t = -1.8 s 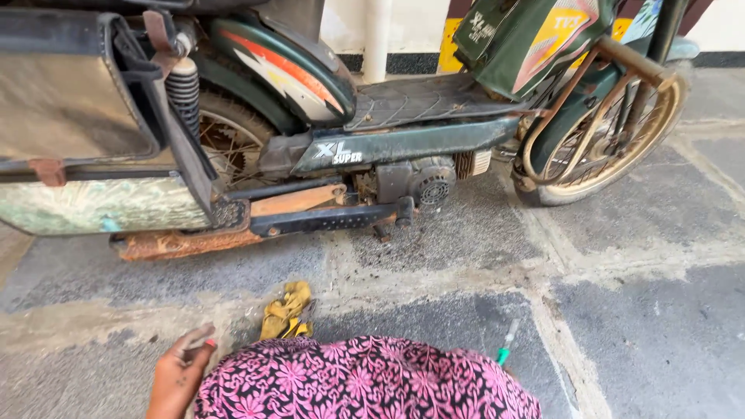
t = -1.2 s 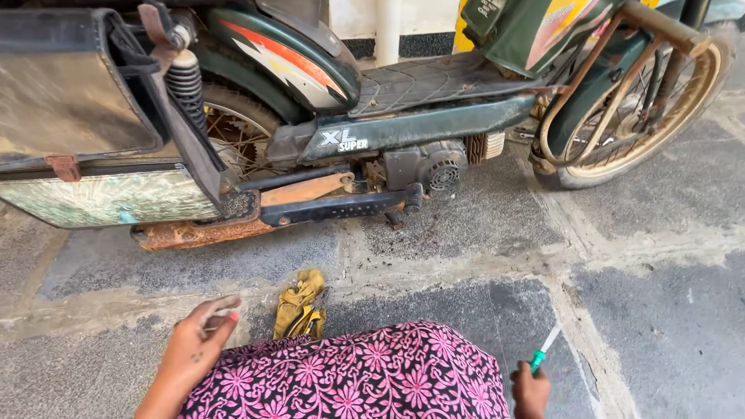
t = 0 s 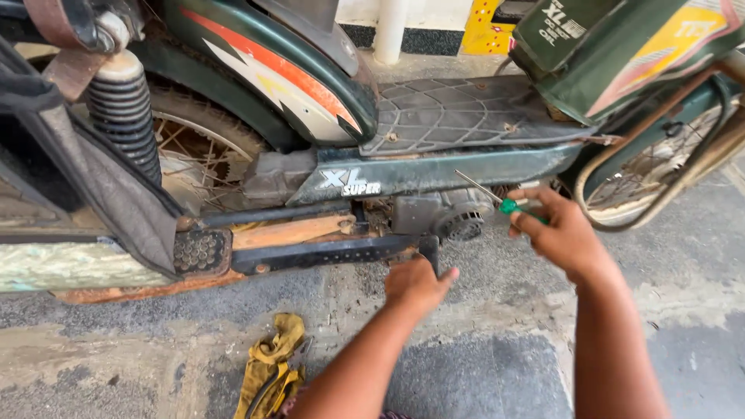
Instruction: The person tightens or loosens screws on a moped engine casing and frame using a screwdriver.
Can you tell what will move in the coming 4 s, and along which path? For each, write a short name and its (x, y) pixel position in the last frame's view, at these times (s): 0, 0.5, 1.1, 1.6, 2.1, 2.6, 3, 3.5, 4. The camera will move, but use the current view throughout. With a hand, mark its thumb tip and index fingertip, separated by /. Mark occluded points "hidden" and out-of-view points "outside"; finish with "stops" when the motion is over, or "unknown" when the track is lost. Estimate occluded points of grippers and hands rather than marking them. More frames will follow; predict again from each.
green-handled screwdriver: (505, 205) (519, 225) (512, 230) (523, 243) (549, 235) (546, 235) (542, 249) (525, 252) (503, 264)
left hand: (454, 273)/(422, 283) (440, 276)/(427, 274) (415, 240)/(404, 235) (405, 229)/(381, 216) (395, 221)/(381, 223) (392, 223)/(380, 227) (393, 222)/(382, 225) (392, 220)/(381, 221) (401, 249)/(385, 259)
right hand: (512, 224)/(508, 202) (523, 239)/(523, 221) (521, 248)/(528, 231) (528, 254)/(534, 234) (550, 248)/(558, 230) (547, 251)/(555, 235) (542, 259)/(545, 241) (531, 265)/(527, 246) (506, 272)/(508, 254)

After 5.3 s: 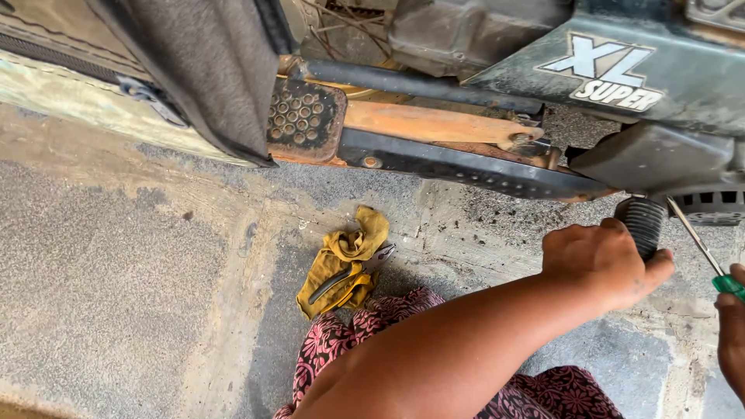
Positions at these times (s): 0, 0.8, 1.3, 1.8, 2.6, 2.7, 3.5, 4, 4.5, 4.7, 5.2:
green-handled screwdriver: (723, 280) outside outside outside outside outside outside outside outside outside outside
left hand: (671, 261)/(617, 262) (657, 259)/(606, 260) (655, 260)/(597, 258) (655, 263)/(594, 248) (652, 259)/(602, 249) (653, 259)/(603, 250) (640, 258)/(597, 249) (629, 247)/(590, 243) (633, 241)/(595, 240) (630, 238)/(591, 237) (637, 176)/(597, 141)
right hand: (717, 288)/(725, 275) outside outside outside outside outside outside outside outside outside outside

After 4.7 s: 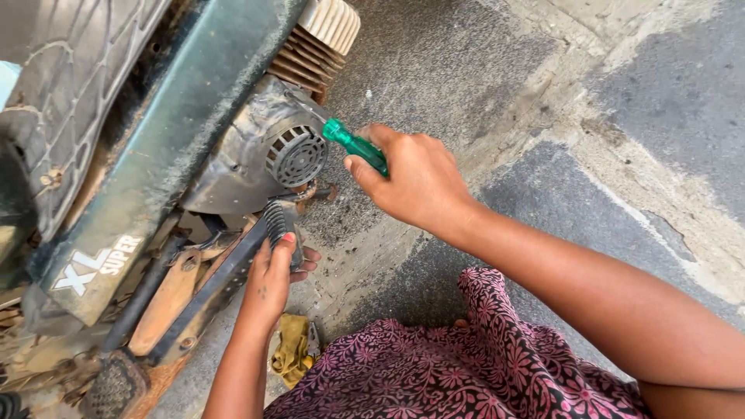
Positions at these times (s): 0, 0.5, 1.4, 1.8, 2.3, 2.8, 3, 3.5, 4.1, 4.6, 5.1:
green-handled screwdriver: (333, 129) (337, 129) (346, 136) (399, 155) (398, 170) (423, 200) stops
left hand: (283, 234)/(298, 238) (238, 209)/(224, 206) (210, 218)/(232, 217) (219, 219)/(238, 221) (214, 216)/(229, 213) (207, 228)/(233, 234) (213, 232)/(233, 226) (217, 232)/(224, 224) (214, 246)/(234, 244) (218, 245)/(251, 252) (258, 233)/(296, 246)
right hand: (351, 163)/(367, 158) (359, 163)/(378, 163) (372, 155)/(383, 155) (426, 170)/(430, 169) (421, 186)/(420, 170) (371, 156)/(372, 165) (336, 139)/(336, 161) (335, 146)/(336, 162) (338, 149)/(345, 164) (341, 153)/(342, 163) (331, 155)/(330, 164)

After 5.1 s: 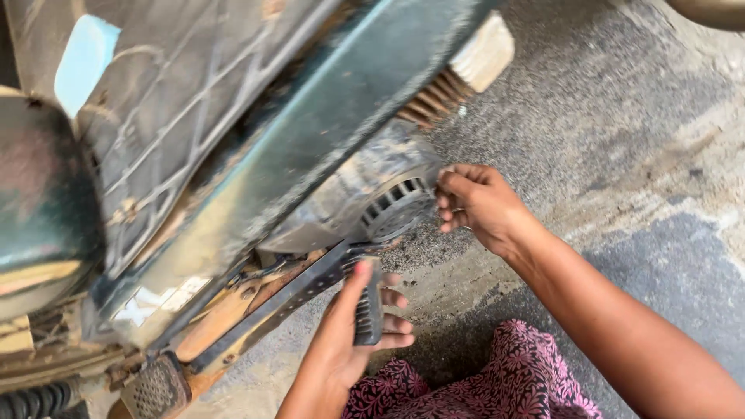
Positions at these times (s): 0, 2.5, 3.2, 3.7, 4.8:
left hand: (351, 264)/(383, 277) (370, 297)/(386, 260) (270, 269)/(286, 239) (249, 289)/(266, 247) (364, 304)/(340, 272)

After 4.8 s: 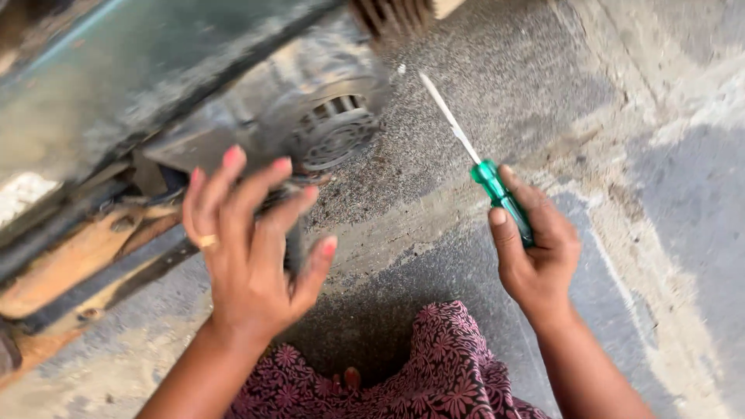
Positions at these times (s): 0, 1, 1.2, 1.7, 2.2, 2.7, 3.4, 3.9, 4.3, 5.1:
green-handled screwdriver: (482, 170) (437, 102) (448, 101) (436, 130) (377, 250) (362, 228) (308, 182) (330, 212) (317, 225) (415, 289)
left hand: (329, 226)/(307, 188) (325, 246)/(345, 239) (324, 250)/(345, 238) (326, 254)/(345, 240) (322, 255)/(301, 261) (321, 256)/(305, 267) (317, 260)/(293, 271) (228, 218)/(178, 181) (204, 183)/(218, 174) (190, 194)/(218, 191)
right hand: (495, 208)/(507, 179) (421, 162)/(453, 104) (426, 178)/(453, 111) (433, 209)/(457, 201) (404, 305)/(413, 241) (386, 289)/(393, 232) (316, 260)/(329, 179) (349, 295)/(350, 217) (372, 294)/(329, 304) (432, 344)/(418, 323)

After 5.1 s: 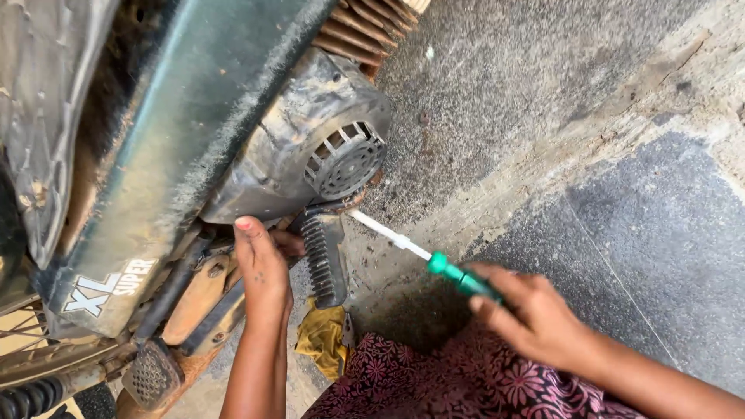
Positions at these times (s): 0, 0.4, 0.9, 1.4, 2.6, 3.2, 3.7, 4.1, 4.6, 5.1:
green-handled screwdriver: (436, 262) (406, 254) (386, 258) (373, 265) (389, 253) (450, 228) (469, 222) (486, 232) (471, 222) (463, 221)
left hand: (241, 221)/(268, 212) (248, 226)/(274, 217) stops
right hand: (468, 309)/(454, 292) (443, 292)/(435, 268) (411, 301)/(402, 290) (383, 314)/(364, 286) (419, 298)/(417, 307) (475, 272)/(469, 261) (502, 272)/(498, 233) (505, 282)/(511, 239) (494, 279)/(494, 231) (490, 277)/(489, 230)

